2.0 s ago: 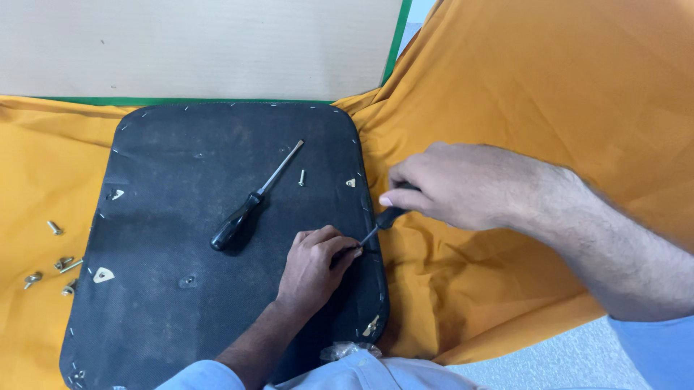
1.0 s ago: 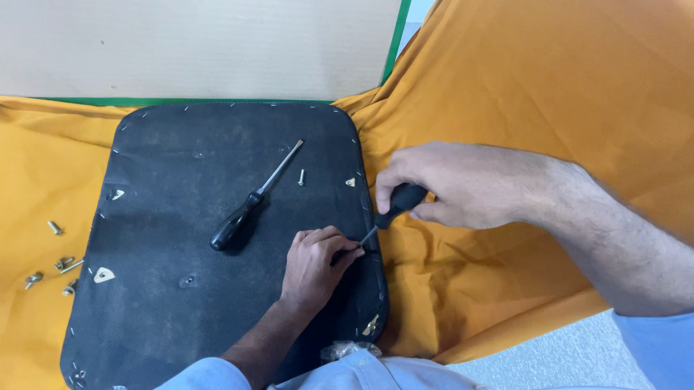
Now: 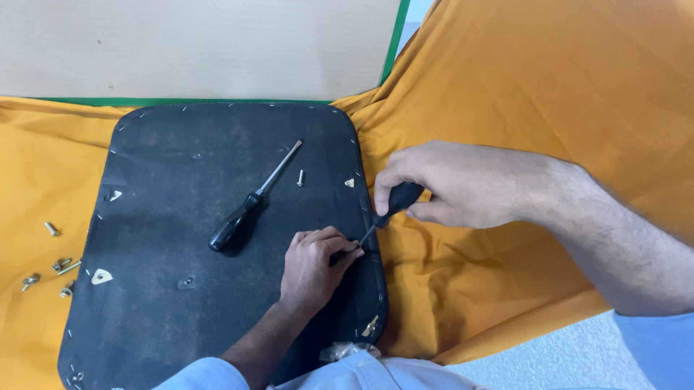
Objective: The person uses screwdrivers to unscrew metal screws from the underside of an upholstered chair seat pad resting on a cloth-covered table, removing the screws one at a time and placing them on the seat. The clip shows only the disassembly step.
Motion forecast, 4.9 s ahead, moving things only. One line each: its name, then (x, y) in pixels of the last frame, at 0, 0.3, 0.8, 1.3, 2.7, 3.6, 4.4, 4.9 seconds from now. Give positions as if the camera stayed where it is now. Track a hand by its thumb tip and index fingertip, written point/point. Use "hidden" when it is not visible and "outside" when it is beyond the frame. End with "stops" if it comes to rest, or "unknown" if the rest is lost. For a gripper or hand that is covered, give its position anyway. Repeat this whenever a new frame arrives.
black-handled screwdriver: (386, 216) (389, 218) (379, 214) (379, 213) (372, 217) (391, 227) (380, 223) (371, 225)
left hand: (361, 254)/(356, 249) (361, 254)/(355, 250) (362, 254)/(354, 245) (362, 253)/(351, 246) (368, 262)/(355, 256) (372, 267)/(360, 263) stops
right hand: (373, 226)/(357, 210) (404, 217)/(409, 206) (369, 223)/(364, 211) (367, 238)/(359, 198) (363, 239)/(351, 207) (401, 226)/(425, 218) (393, 220)/(410, 213) (349, 240)/(343, 222)

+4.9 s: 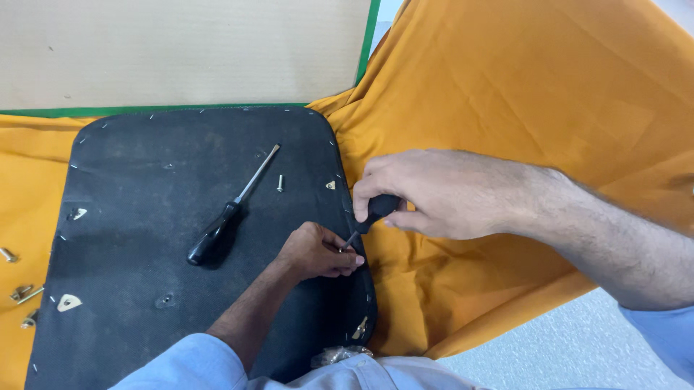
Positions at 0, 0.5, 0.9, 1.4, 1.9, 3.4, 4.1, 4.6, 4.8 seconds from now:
black-handled screwdriver: (367, 221) (372, 222) (371, 217) (373, 222) (370, 215) (379, 229) (367, 211) stops
right hand: (346, 237)/(338, 220) (387, 211)/(402, 211) (349, 225)/(342, 205) (382, 218)/(400, 205) (366, 216)/(362, 201) (393, 219)/(425, 220) (360, 177)/(384, 165) (366, 199)/(385, 183) (390, 194)/(398, 171)

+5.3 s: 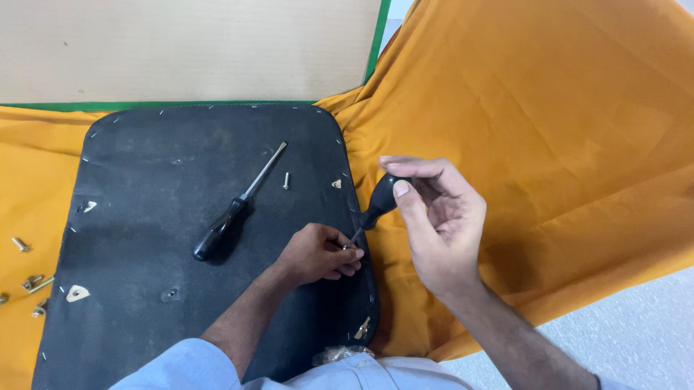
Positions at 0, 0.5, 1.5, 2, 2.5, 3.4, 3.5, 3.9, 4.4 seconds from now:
right hand: (399, 188)/(395, 178) (369, 200)/(385, 179) (394, 204)/(390, 182) (381, 206)/(379, 189) (383, 234)/(368, 210) (371, 239)/(370, 198) (375, 214)/(402, 205) (366, 216)/(382, 206) (363, 239)/(339, 225)

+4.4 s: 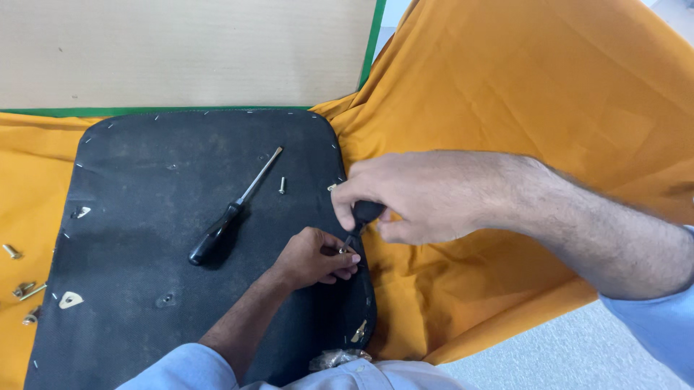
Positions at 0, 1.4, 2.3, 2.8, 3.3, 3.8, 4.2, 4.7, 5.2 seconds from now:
black-handled screwdriver: (359, 222) (360, 220) (385, 212) (425, 243) (435, 268) (441, 321) (438, 366) (411, 320) (412, 325)
long metal screw: (343, 250) (340, 251) (340, 248) (284, 211) stops
metal screw: (361, 328) (361, 328) (361, 328) (361, 328) (361, 328) (371, 306) stops
left hand: (356, 257)/(353, 260) (358, 259)/(355, 261) (342, 246)/(342, 255) (283, 241)/(259, 220) (372, 331)/(352, 288) (373, 333)/(369, 319) (378, 331)/(375, 322) (379, 327)/(374, 323) (378, 324)/(373, 317)
right hand: (360, 241)/(336, 228) (346, 240)/(334, 216) (406, 224)/(392, 208) (447, 259)/(437, 246) (446, 260)/(460, 271) (452, 322)/(462, 320) (435, 377)/(459, 351) (399, 308)/(444, 288) (424, 352)/(412, 313)

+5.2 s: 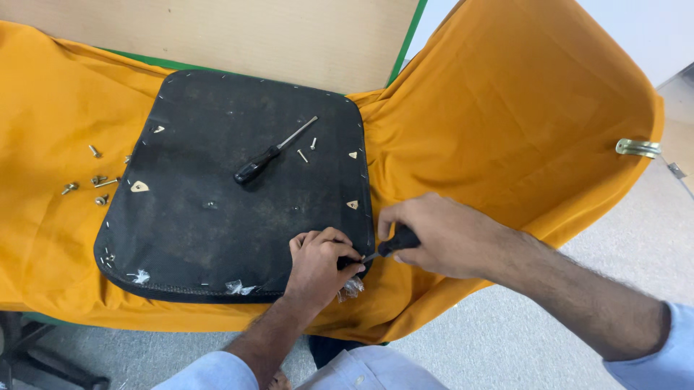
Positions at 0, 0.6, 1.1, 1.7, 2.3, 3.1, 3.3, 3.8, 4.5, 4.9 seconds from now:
black-handled screwdriver: (390, 245) (382, 249) (383, 242) (376, 251) (381, 242) (384, 244) (387, 239) stops
right hand: (396, 263)/(392, 239) (373, 243)/(403, 237) (375, 220)/(407, 217) (373, 256)/(388, 243) (364, 255)/(378, 221) (385, 232)/(413, 236) (383, 249)/(375, 231) (386, 244)/(377, 219) (389, 252)/(381, 233) (391, 252)/(388, 223)

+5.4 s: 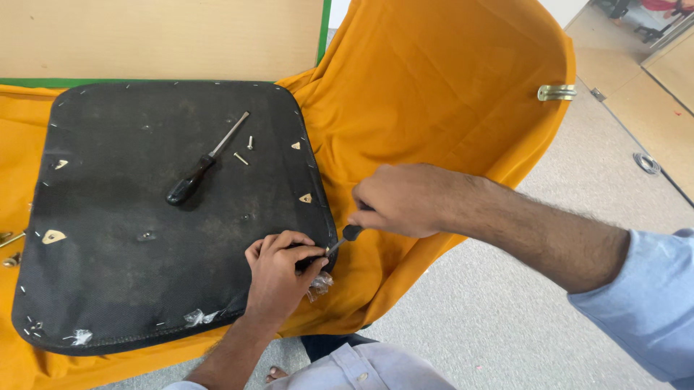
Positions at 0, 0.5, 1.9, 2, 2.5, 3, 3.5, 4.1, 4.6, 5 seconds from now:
right hand: (360, 225)/(382, 216) (357, 250)/(349, 211) (361, 237)/(352, 227) (359, 243)/(343, 207) (366, 223)/(369, 208) (364, 227)/(343, 196) (358, 212)/(361, 182) (369, 206)/(373, 193) (362, 206)/(368, 191) (359, 208)/(366, 194)

